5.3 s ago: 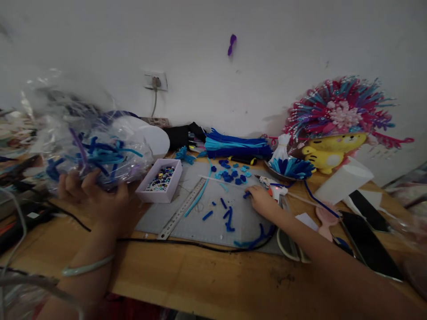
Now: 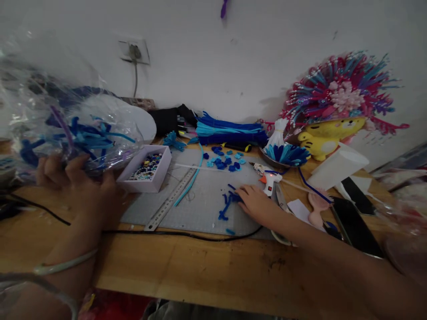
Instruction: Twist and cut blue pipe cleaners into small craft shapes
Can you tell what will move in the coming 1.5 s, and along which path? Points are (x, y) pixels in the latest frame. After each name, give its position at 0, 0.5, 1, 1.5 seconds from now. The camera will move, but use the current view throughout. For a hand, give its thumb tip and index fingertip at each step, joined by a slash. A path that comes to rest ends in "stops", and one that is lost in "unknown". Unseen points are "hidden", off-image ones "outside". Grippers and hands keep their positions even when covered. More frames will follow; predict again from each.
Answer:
long twisted blue pipe cleaner scrap: (236, 195) (230, 194) (226, 204) (223, 197)
bent dark blue pipe cleaner scrap: (225, 209) (225, 209) (218, 208) (213, 197)
right hand: (241, 200)/(235, 193) (238, 199)/(228, 194) (233, 203)/(221, 203) (225, 202)/(219, 202)

